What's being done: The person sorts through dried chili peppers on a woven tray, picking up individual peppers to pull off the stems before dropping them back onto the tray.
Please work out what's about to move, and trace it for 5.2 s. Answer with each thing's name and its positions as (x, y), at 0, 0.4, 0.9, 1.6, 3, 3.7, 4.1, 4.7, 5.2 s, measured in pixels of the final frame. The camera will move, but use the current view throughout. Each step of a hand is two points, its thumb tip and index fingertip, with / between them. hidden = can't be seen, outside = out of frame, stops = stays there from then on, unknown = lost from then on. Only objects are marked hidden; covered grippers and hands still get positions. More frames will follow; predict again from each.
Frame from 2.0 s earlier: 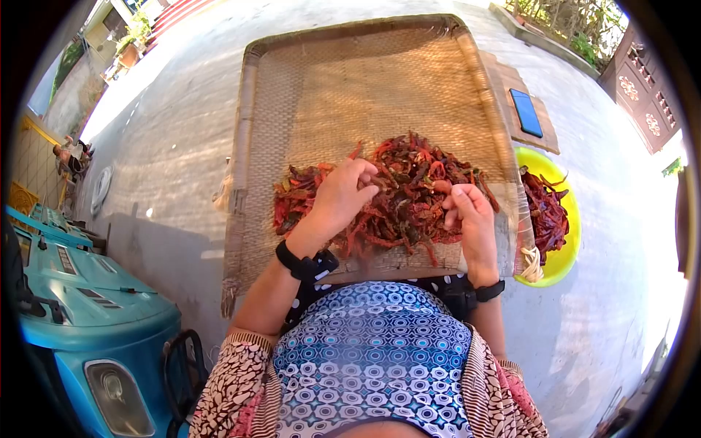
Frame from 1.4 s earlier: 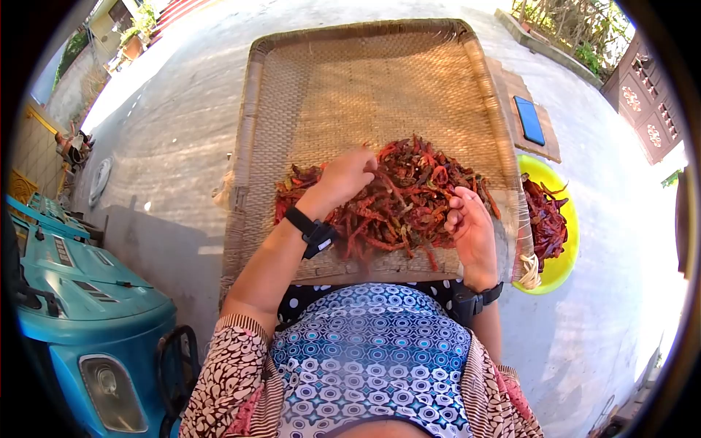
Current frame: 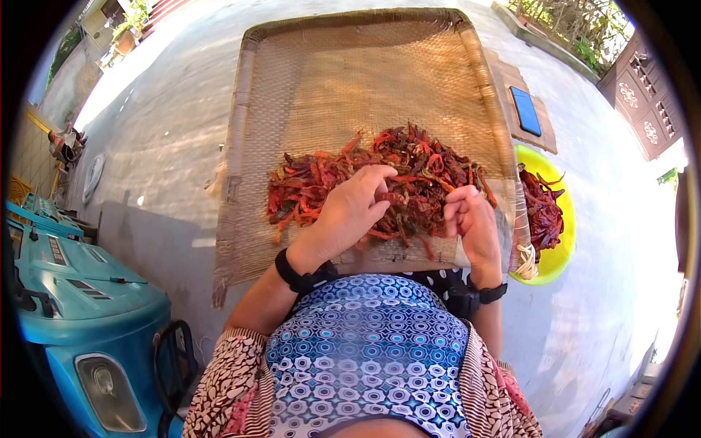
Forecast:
dark red dried chili: (387, 197) (403, 206) hidden hidden hidden hidden hidden hidden hidden
long curved orange chili: hidden hidden hidden hidden hidden (404, 185) (524, 162) hidden hidden
left hand: (386, 205)/(391, 173) (394, 212)/(400, 186) (373, 200)/(373, 183) (384, 192)/(386, 181) (347, 209)/(361, 204) (392, 209)/(393, 205) (360, 218)/(355, 213) (376, 221)/(375, 213) (371, 229)/(371, 222)
right hand: (473, 188)/(450, 198) (414, 212)/(409, 222) (485, 189)/(477, 183) (408, 210)/(404, 207) (419, 208)/(415, 205) (391, 221)/(390, 221) (523, 180)/(506, 169) (402, 216)/(400, 223) (512, 191)/(497, 183)

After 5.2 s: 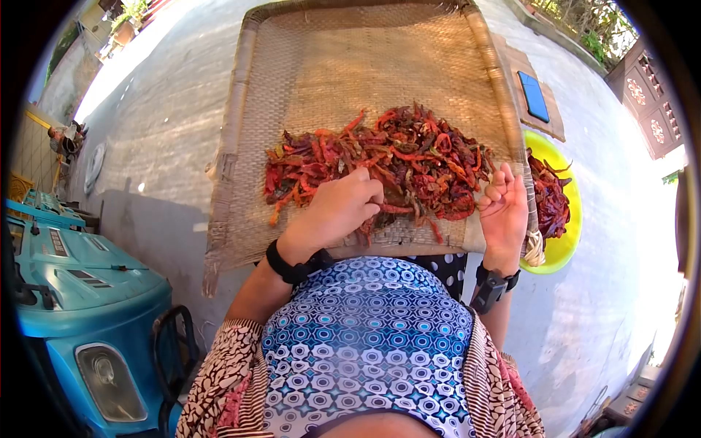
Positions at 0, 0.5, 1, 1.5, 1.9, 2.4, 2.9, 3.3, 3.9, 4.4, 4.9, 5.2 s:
pale orange-red dried chili: hidden (399, 172) (405, 196) (502, 157) hidden hidden hidden hidden hidden hidden hidden hidden
wrinkled orange dried chili: hidden hidden hidden hidden hidden hidden hidden (398, 190) (547, 164) hidden hidden hidden
left hand: (374, 210)/(374, 202) (390, 186)/(387, 190) (390, 207)/(386, 205) (350, 199)/(341, 194) (368, 191)/(364, 183) (370, 168)/(363, 155) (360, 167)/(355, 160) (382, 188)/(382, 188) (390, 198)/(397, 192) (391, 204)/(397, 199) stops
right hand: (520, 175)/(506, 166) (400, 206)/(396, 209) (432, 181)/(420, 191) (531, 174)/(514, 175) (487, 173)/(466, 173) (431, 186)/(420, 195) (475, 174)/(462, 167) (417, 185)/(410, 178) (550, 183)/(538, 169) (501, 192)/(504, 185) (501, 184)/(500, 182) (520, 187)/(516, 184)

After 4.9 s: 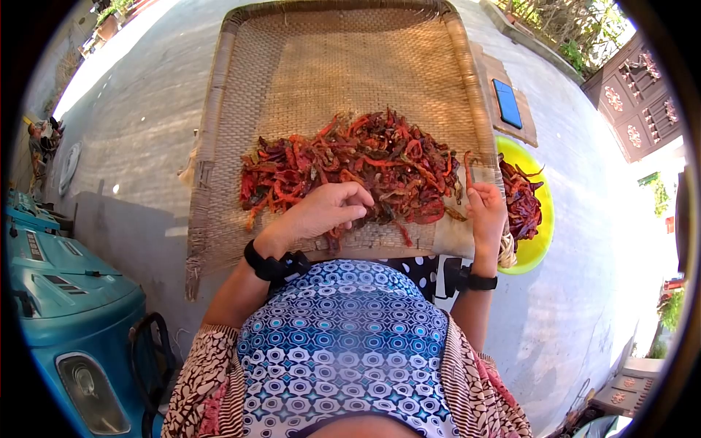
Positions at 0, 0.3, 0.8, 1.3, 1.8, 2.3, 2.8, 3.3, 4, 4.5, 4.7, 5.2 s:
small olive-brown dried chili: (455, 214) (455, 214) (451, 204) (373, 224) (500, 176) hidden hidden hidden hidden hidden hidden hidden
brown dried chili: hidden hidden hidden hidden hidden (407, 197) (393, 195) (389, 196) (383, 201) hidden hidden hidden
left hand: (365, 212)/(370, 207) (366, 212)/(370, 208) (366, 213)/(370, 209) (367, 218)/(366, 222) (368, 206)/(375, 190) (368, 210)/(381, 180) (359, 208)/(375, 190) (356, 201)/(362, 189) (364, 200)/(367, 199) (365, 211)/(371, 205) (368, 216)/(372, 210) (367, 218)/(370, 212)
right hand: (472, 188)/(472, 187) (491, 191)/(488, 188) (451, 212)/(456, 203) (380, 234)/(382, 224) (503, 187)/(500, 177) (433, 189)/(427, 184) (417, 195)/(411, 191) (416, 196)/(409, 192) (400, 204)/(396, 199) (501, 186)/(494, 175) (467, 188)/(464, 180) (435, 198)/(442, 184)

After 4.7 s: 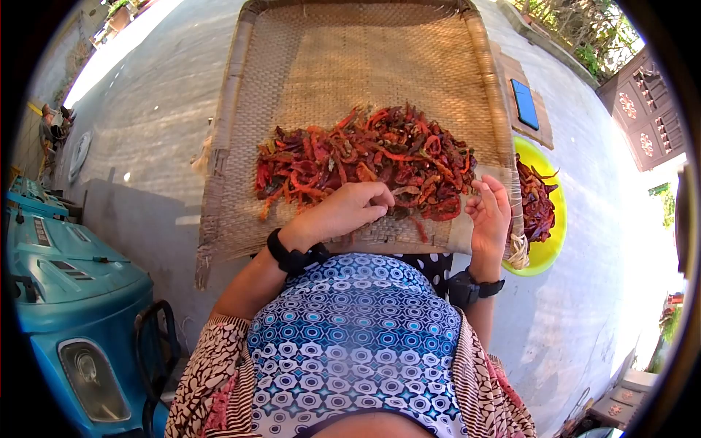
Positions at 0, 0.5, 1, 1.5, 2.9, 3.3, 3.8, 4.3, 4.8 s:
slender red-orange dried chili: hidden (443, 171) (440, 172) (401, 188) (406, 190) (407, 190) (404, 191) (404, 186) (401, 184)
broad red dried chili: hidden hidden hidden (433, 230) (413, 215) (409, 203) (405, 203) (401, 202) (406, 205)
left hand: (386, 210)/(390, 205) (385, 212)/(388, 207) (386, 208)/(390, 202) (384, 177)/(389, 177) (377, 172)/(389, 170) (387, 189)/(396, 185) (393, 197)/(397, 188) (387, 188)/(394, 185) (390, 192)/(401, 180)
right hand: (485, 186)/(482, 178) (453, 195)/(460, 181) (448, 189)/(453, 183) (416, 203)/(416, 197) (427, 188)/(428, 183) (428, 186)/(429, 183) (422, 188)/(423, 182) (418, 192)/(419, 184) (427, 194)/(430, 190)

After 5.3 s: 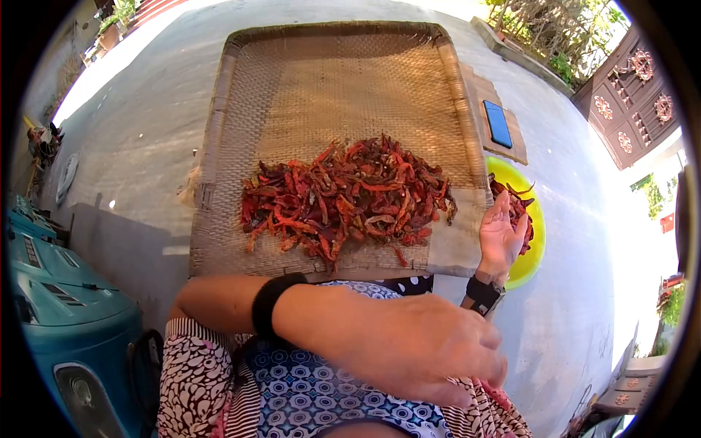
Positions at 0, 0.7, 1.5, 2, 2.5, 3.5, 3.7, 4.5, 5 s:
left hand: (462, 392)/(491, 371) outside outside outside outside outside outside outside outside
right hand: (525, 213)/(509, 195) (454, 207)/(442, 196) (436, 213)/(425, 205) (433, 218)/(422, 209) (435, 217)/(421, 209) (436, 216)/(423, 208) (442, 211)/(431, 203) (442, 185)/(443, 175) (437, 180)/(441, 174)

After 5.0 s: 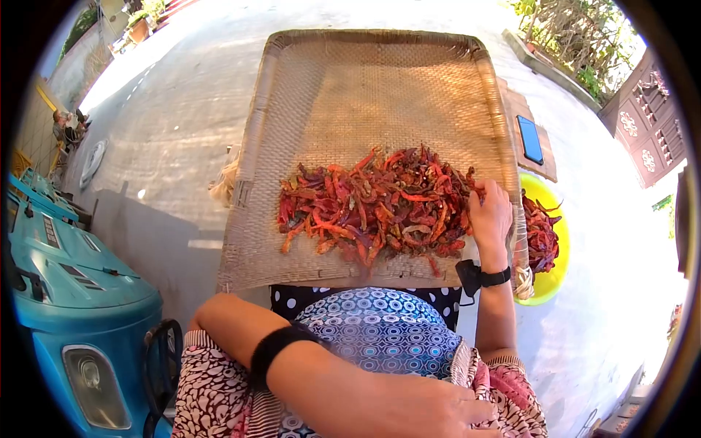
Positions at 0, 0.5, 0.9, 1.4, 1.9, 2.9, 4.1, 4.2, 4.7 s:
smooth bright orange-red chili: hidden hidden hidden hidden hidden hidden (431, 198) (432, 204) (508, 188)
left hand: outside outside outside (205, 437)/outside (222, 429)/outside (253, 398)/(291, 402) (411, 194)/(417, 190) (413, 200)/(418, 195) (408, 188)/(411, 175)
right hand: (474, 194)/(479, 188) (450, 210)/(454, 204) (449, 218)/(452, 211) (446, 215)/(448, 209) (451, 217)/(454, 211) (441, 216)/(445, 209) (469, 208)/(471, 201) (446, 210)/(447, 202) (518, 208)/(507, 205)

